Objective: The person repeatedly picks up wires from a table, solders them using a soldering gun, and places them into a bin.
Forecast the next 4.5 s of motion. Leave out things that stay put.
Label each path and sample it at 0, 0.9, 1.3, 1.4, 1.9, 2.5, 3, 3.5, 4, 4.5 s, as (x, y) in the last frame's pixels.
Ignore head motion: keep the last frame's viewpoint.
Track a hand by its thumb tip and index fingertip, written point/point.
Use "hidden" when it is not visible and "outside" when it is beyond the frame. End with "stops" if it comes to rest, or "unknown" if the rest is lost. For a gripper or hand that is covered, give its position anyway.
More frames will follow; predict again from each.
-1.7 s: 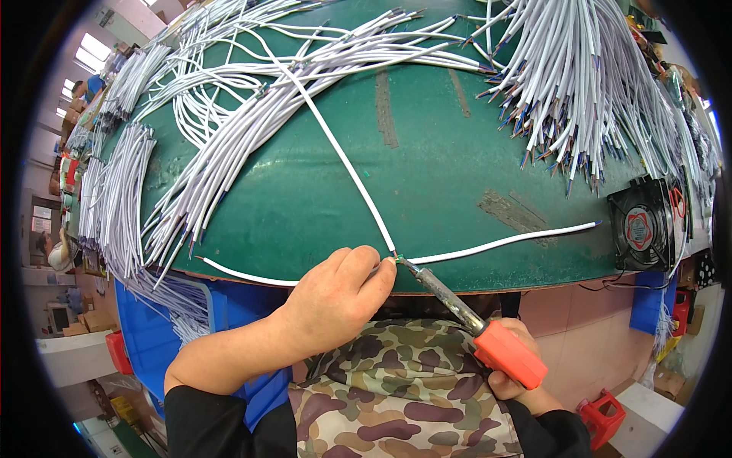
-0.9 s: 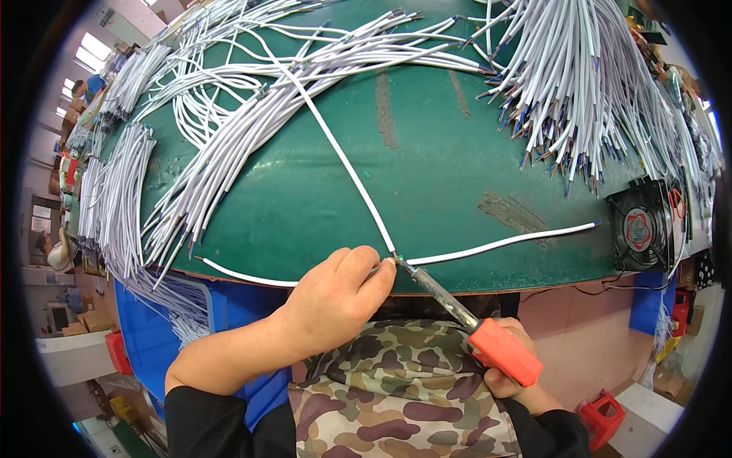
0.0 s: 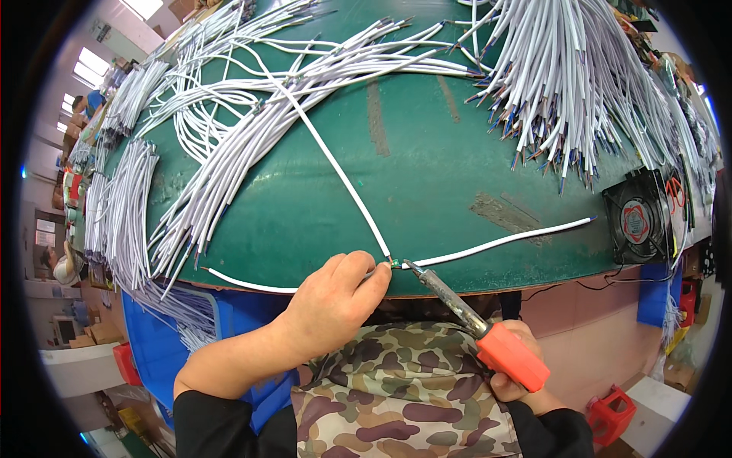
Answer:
orange soldering gun: (496, 343) (583, 326) (673, 321) (700, 329) (475, 201) (460, 187) (436, 200) (439, 202) (435, 200) (497, 239)
branched white wire: (395, 263) (344, 274) (140, 39) (155, 44) (403, 230) (395, 243) (392, 243) (395, 246) (395, 251) (395, 252)
left hand: (366, 287)/(383, 269) (369, 270)/(360, 252) (147, 17)/(164, 45) (144, 30)/(163, 46) (393, 226)/(398, 218) (378, 248)/(380, 226) (380, 252)/(379, 242) (380, 264)/(387, 249) (372, 263)/(384, 253) (373, 269)/(388, 254)
right hand: (481, 376)/(502, 334) (563, 367)/(563, 323) (652, 382)/(652, 311) (679, 385)/(684, 309) (504, 266)/(461, 191) (479, 236)/(436, 195) (450, 255)/(419, 204) (452, 255)/(421, 208) (449, 251)/(419, 205) (498, 301)/(479, 239)

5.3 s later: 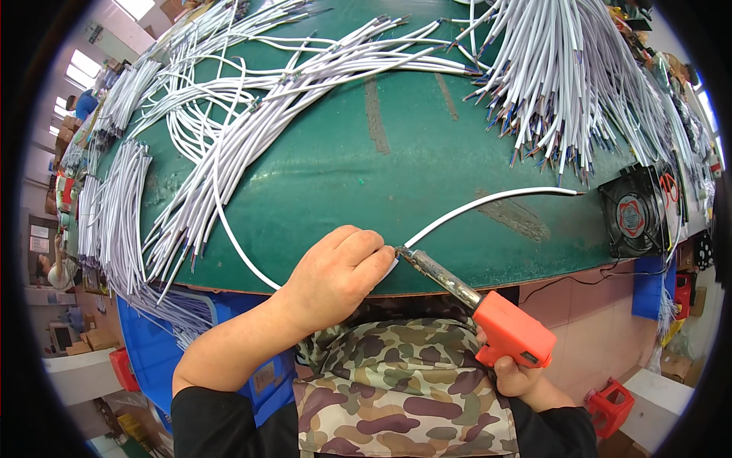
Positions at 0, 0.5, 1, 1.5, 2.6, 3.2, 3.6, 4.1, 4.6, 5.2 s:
orange soldering gun: (499, 319) (496, 323) (512, 327) (522, 327) (625, 270) (609, 268) (600, 258) (584, 255) (587, 270) (684, 342)
branched white wire: hidden hidden hidden hidden hidden hidden hidden hidden (270, 96) (363, 165)
right hand: (494, 357)/(486, 352) (487, 358)/(483, 342) (499, 364)/(494, 358) (510, 363)/(495, 350) (620, 319)/(615, 252) (602, 321)/(599, 246) (594, 311)/(594, 240) (580, 309)/(569, 250) (581, 317)/(571, 267) (662, 386)/(676, 309)

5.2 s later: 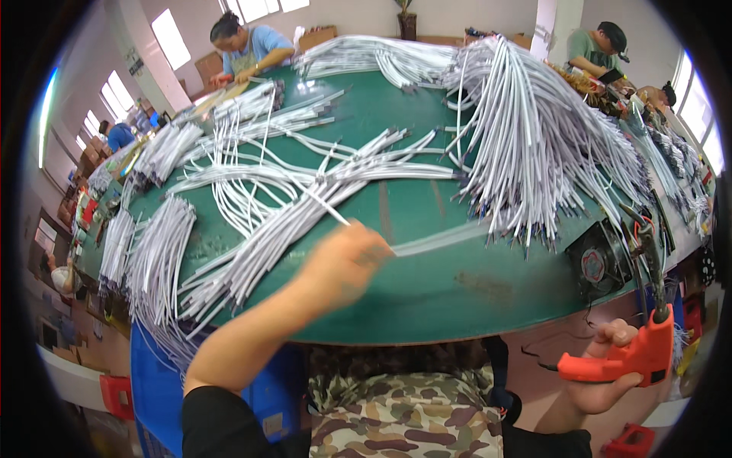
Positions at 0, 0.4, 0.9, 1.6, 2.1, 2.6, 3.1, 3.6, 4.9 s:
orange soldering gun: (652, 341) (477, 282) (426, 270) (426, 290) (432, 291) (474, 358) (467, 363) (466, 365) (495, 356)
branched white wire: (377, 250) (395, 298) (392, 301) (389, 305) (388, 307) (389, 310) (388, 310) (387, 309) (380, 315)
left hand: (377, 255)/(381, 247) (386, 310)/(386, 291) (383, 309)/(386, 301) (372, 317)/(380, 307) (369, 326)/(380, 311) (371, 325)/(380, 312) (372, 325)/(379, 312) (371, 324)/(380, 311) (378, 324)/(379, 311)
right hand: (639, 382)/(637, 319) (489, 317)/(469, 282) (435, 299)/(416, 274) (437, 321)/(411, 301) (445, 325)/(416, 306) (465, 386)/(460, 361) (467, 385)/(457, 373) (459, 391)/(463, 362) (488, 385)/(480, 361)

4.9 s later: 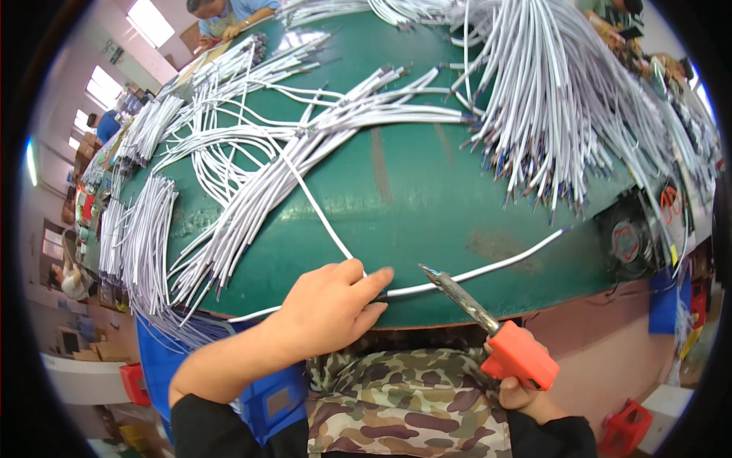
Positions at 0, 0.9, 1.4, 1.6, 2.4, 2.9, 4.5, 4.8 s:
orange soldering gun: (510, 346) (703, 322) (450, 243) (440, 241) (439, 244) (438, 241) (489, 331) (483, 333)
branched white wire: (376, 294) (276, 198) (398, 267) (389, 269) (397, 270) (388, 262) (388, 273) (388, 273)
left hand: (374, 305)/(375, 289) (268, 182)/(288, 193) (385, 273)/(400, 262) (365, 296)/(364, 275) (384, 280)/(393, 272) (377, 272)/(372, 270) (368, 290)/(378, 276) (368, 290)/(378, 276)
right hand: (500, 382)/(493, 349) (682, 377)/(685, 288) (470, 286)/(440, 239) (458, 278)/(431, 241) (452, 285)/(426, 248) (451, 286)/(420, 251) (484, 364)/(472, 344) (474, 369)/(469, 350)

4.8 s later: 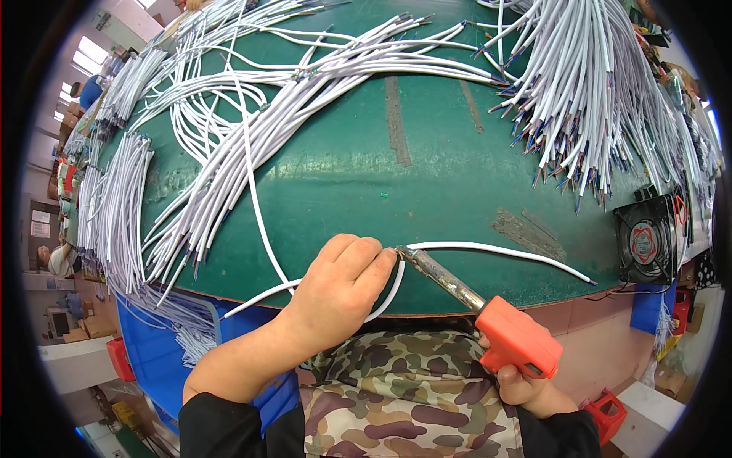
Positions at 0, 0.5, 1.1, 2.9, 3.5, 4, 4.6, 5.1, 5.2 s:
orange soldering gun: (506, 326) (505, 328) (528, 328) (635, 289) (617, 276) (605, 289) (670, 319) (516, 245) (491, 236)
branched white wire: hidden hidden hidden hidden hidden (303, 79) outside (391, 254) (393, 260)
right hand: (496, 367)/(488, 343) (498, 371)/(489, 342) (508, 372)/(504, 355) (630, 339)/(621, 283) (611, 330)/(602, 266) (601, 334)/(594, 281) (654, 363)/(652, 300) (531, 302)/(493, 244) (508, 291)/(469, 236)

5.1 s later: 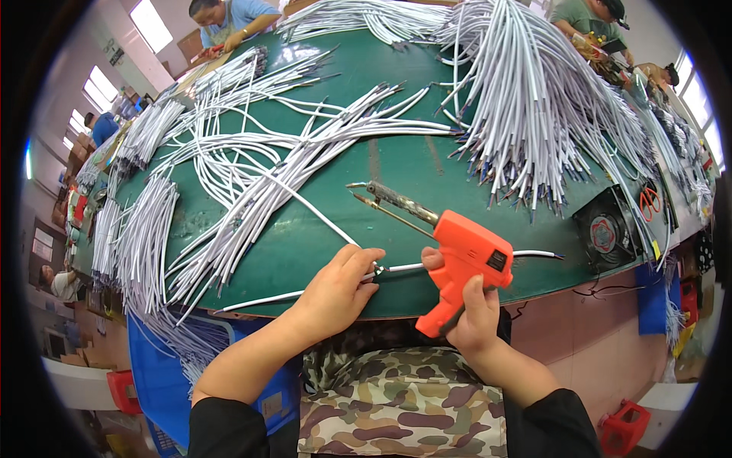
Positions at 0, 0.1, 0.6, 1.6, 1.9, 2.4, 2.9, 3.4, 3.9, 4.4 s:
orange soldering gun: (462, 245) (443, 242) (418, 235) (416, 261) (458, 301) (462, 334) (461, 334) (460, 335) (474, 331) (490, 331)
branched white wire: (377, 270) (376, 270) (369, 267) (365, 276) stops
left hand: (375, 287)/(382, 257) (371, 284)/(377, 259) (358, 277)/(363, 270) (349, 296)/(358, 279) (350, 298)/(359, 281) (348, 298)/(358, 284) (347, 299)/(358, 284) (347, 299)/(359, 284) (348, 299)/(359, 283) (349, 289)/(359, 268)
right hand: (479, 283)/(447, 249) (459, 278)/(430, 246) (431, 270)/(406, 244) (429, 303)/(407, 266) (455, 339)/(437, 309) (461, 363)/(453, 341) (458, 363)/(454, 345) (456, 366)/(456, 352) (469, 367)/(471, 316) (482, 368)/(477, 331)

